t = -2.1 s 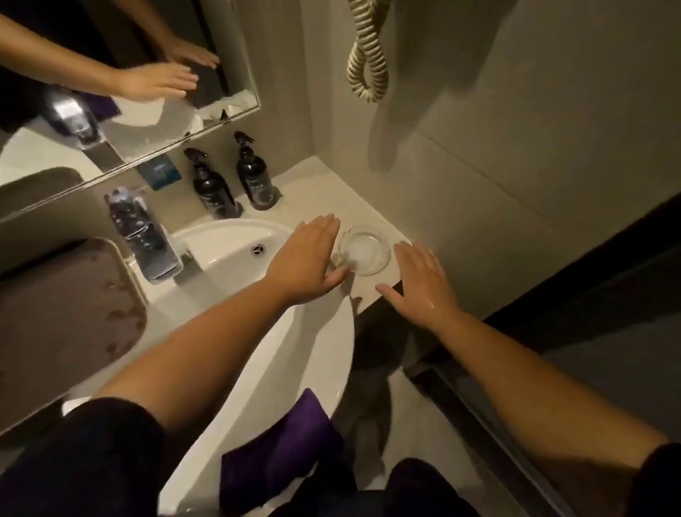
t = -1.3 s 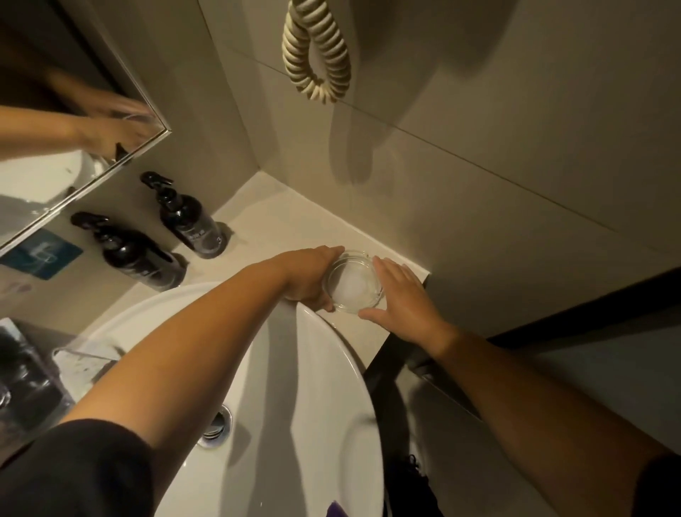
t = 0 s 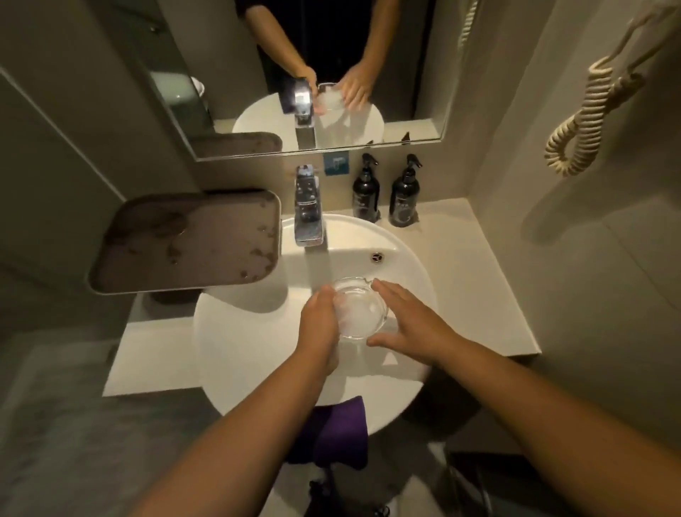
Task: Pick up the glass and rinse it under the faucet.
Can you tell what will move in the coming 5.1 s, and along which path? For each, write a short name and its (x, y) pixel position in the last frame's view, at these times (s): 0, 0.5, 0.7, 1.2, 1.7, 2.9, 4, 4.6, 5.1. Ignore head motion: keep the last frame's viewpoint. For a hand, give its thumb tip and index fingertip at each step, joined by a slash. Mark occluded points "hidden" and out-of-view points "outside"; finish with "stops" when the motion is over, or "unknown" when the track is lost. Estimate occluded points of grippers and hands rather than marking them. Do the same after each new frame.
shallow round clear glass dish: (358, 309) (304, 296) (313, 289) (319, 284) (319, 282) (324, 304) (322, 300) (326, 302) (315, 285)
left hand: (330, 287)/(347, 288) (276, 276)/(291, 277) (285, 268)/(300, 270) (291, 263)/(309, 267) (308, 271)/(314, 269) (307, 293)/(319, 295) (308, 284)/(308, 302) (313, 290)/(323, 287) (303, 263)/(314, 280)
right hand: (364, 339)/(372, 278) (328, 258)/(334, 202) (300, 210)/(287, 174) (312, 182)/(285, 176) (329, 282)/(328, 295) (340, 297)/(324, 295) (330, 282)/(321, 287) (325, 288)/(316, 295) (318, 269)/(312, 255)

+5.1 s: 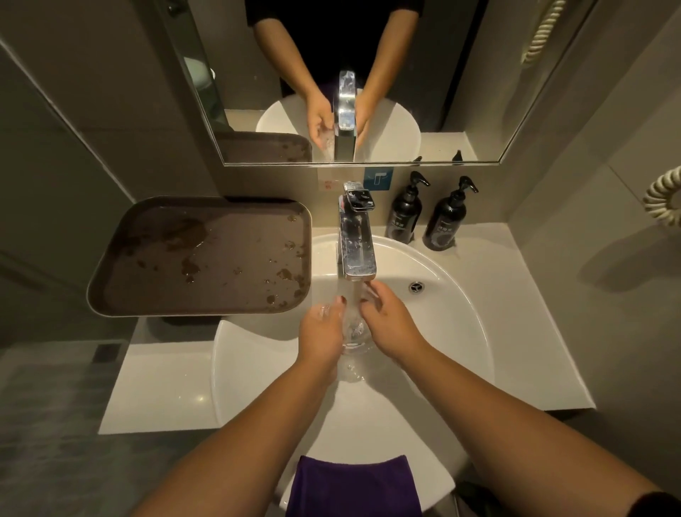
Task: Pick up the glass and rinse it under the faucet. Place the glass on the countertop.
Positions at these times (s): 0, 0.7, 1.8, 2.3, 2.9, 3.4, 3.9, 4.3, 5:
shallow round clear glass dish: (354, 320) (352, 330) (358, 327) (355, 323) (357, 319) (358, 326) (370, 332) (367, 351) (288, 395)
chrome faucet lever handle: (359, 197) (359, 197) (359, 197) (359, 197) (359, 197) (353, 203) (357, 212) stops
left hand: (341, 294)/(350, 311) (333, 289)/(346, 316) (343, 302)/(352, 314) (337, 300)/(343, 308) (335, 298)/(344, 302) (335, 306)/(336, 314) (355, 290)/(355, 326) (346, 340)/(344, 328) (250, 405)/(242, 379)
right hand: (359, 302)/(351, 284) (376, 290)/(366, 314) (367, 297)/(363, 310) (367, 286)/(359, 307) (391, 173)/(375, 182) (345, 228)/(343, 197) (394, 295)/(367, 346) (382, 354)/(369, 337) (318, 374)/(311, 352)

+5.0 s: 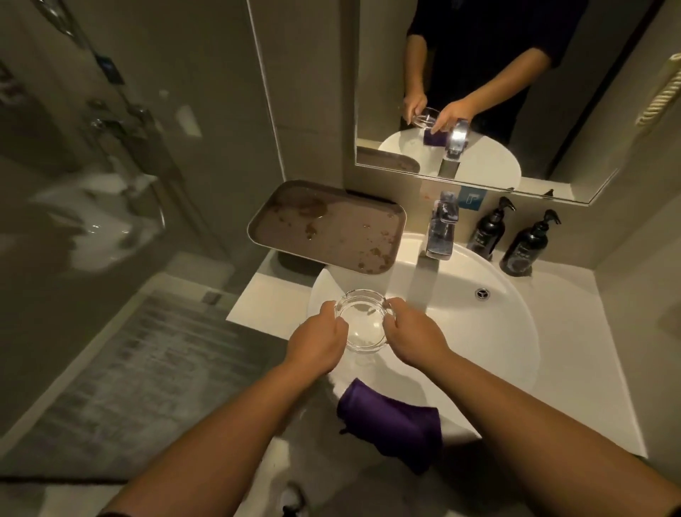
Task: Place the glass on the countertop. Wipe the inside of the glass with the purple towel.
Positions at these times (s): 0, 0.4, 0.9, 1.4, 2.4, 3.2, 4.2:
shallow round clear glass dish: (363, 320) (288, 296) (263, 297) stops
purple towel: (392, 424) (392, 424) (392, 424) (392, 424) (392, 424) (377, 419) (277, 281)
left hand: (339, 311)/(335, 300) (265, 294)/(263, 288) (242, 292)/(241, 293) (245, 296)/(242, 290) (293, 327)/(293, 301) (361, 432)/(368, 416) (239, 306)/(241, 308)
right hand: (388, 311)/(385, 300) (306, 285)/(308, 278) (279, 303)/(286, 291) (284, 305)/(294, 285) (349, 326)/(356, 322) (384, 447)/(372, 423) (275, 284)/(264, 266)

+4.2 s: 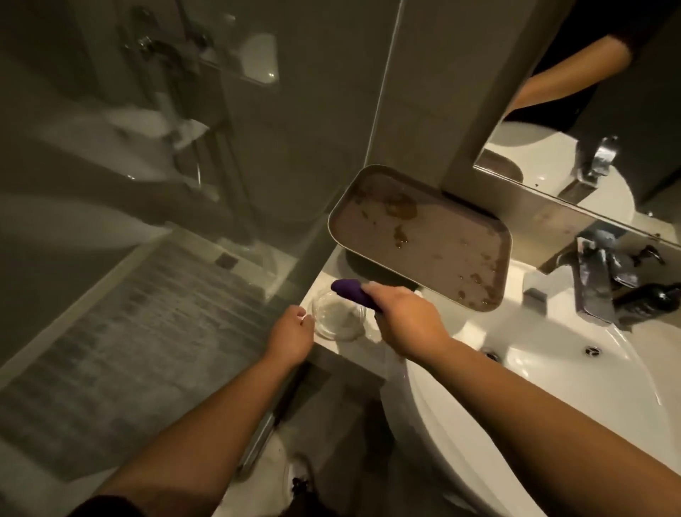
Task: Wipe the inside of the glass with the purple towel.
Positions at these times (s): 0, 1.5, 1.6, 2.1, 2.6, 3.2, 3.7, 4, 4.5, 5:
shallow round clear glass dish: (338, 314) (341, 312) (342, 312) (341, 317) (341, 314) (345, 311) (346, 309) (347, 306) (349, 302) (345, 299)
purple towel: (356, 293) (341, 308) (342, 308) (343, 312) (343, 313) (346, 311) (348, 306) (348, 303) (350, 297) (348, 292)
left hand: (309, 317)/(307, 317) (312, 297)/(310, 294) (310, 301)/(308, 297) (326, 291)/(315, 293) (315, 305)/(305, 308) (319, 303)/(309, 307) (321, 291)/(315, 291) (318, 301)/(310, 303) (323, 286)/(316, 286) (326, 278)/(317, 280)
right hand: (372, 309)/(358, 282) (357, 333)/(338, 313) (352, 335)/(337, 317) (361, 333)/(340, 318) (355, 340)/(336, 324) (356, 338)/(341, 322) (357, 333)/(344, 315) (353, 332)/(341, 316) (356, 324)/(349, 313) (359, 314)/(343, 300)

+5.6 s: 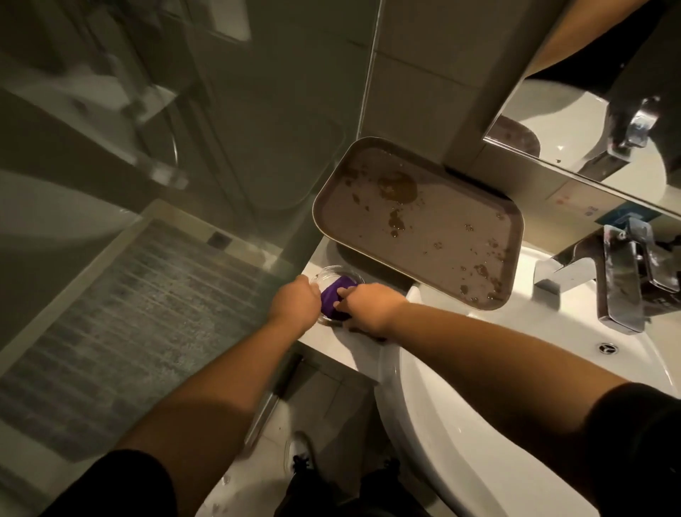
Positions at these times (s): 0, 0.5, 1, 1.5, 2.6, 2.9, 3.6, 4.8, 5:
shallow round clear glass dish: (336, 294) (337, 294) (334, 295) (339, 295) (336, 297) (332, 298) (334, 296) (396, 290) (408, 274)
purple towel: (335, 297) (334, 298) (333, 297) (337, 298) (333, 299) (331, 300) (334, 307) (456, 260) (469, 253)
left hand: (311, 281)/(303, 286) (306, 287)/(299, 287) (306, 278)/(302, 276) (316, 277)/(304, 283) (302, 288)/(298, 280) (304, 288)/(297, 294) (311, 280)/(300, 284) (370, 240)/(374, 274) (382, 221)/(386, 253)
right hand: (349, 319)/(335, 301) (341, 321)/(335, 303) (350, 316)/(333, 298) (353, 315)/(337, 298) (345, 323)/(336, 301) (349, 321)/(330, 301) (331, 318)/(331, 317) (449, 227)/(425, 206) (465, 216)/(442, 185)

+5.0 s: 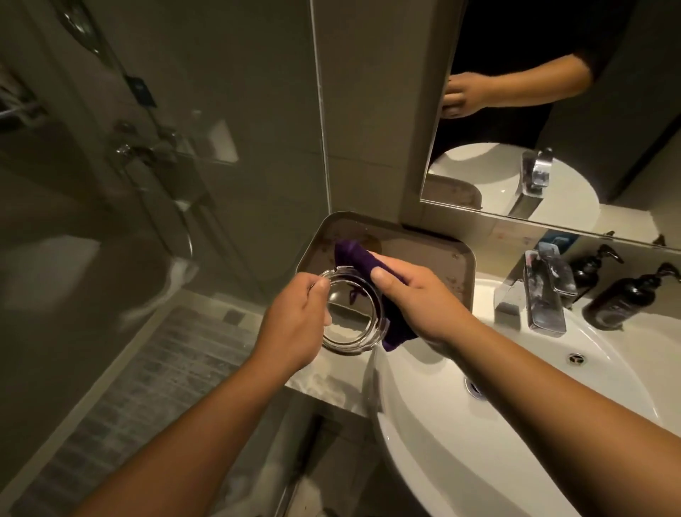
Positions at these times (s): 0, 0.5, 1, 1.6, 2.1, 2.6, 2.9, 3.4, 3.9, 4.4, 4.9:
shallow round clear glass dish: (347, 310) (369, 288) (405, 274) (406, 257) (422, 271) (417, 253) (439, 269) (419, 265) (441, 273) (427, 274) (435, 284)
purple towel: (378, 288) (412, 296) (450, 263) (447, 257) (453, 243) (456, 252) (465, 236) (457, 258) (461, 239) (462, 269) (455, 243)
left hand: (322, 276)/(330, 298) (338, 281)/(355, 288) (373, 245)/(387, 265) (365, 242)/(390, 257) (394, 226)/(405, 258) (379, 234)/(402, 257) (412, 216)/(423, 249) (378, 246)/(401, 261) (410, 227)/(423, 259) (390, 258)/(413, 272) (412, 230)/(423, 265)
right hand: (369, 264)/(350, 246) (415, 276)/(411, 247) (433, 266)/(425, 226) (447, 251)/(445, 224) (446, 231)/(429, 215) (456, 238)/(443, 220) (455, 224)/(434, 209) (462, 250)/(444, 243) (452, 228)/(433, 218) (467, 258)/(452, 249) (446, 235)/(426, 220)

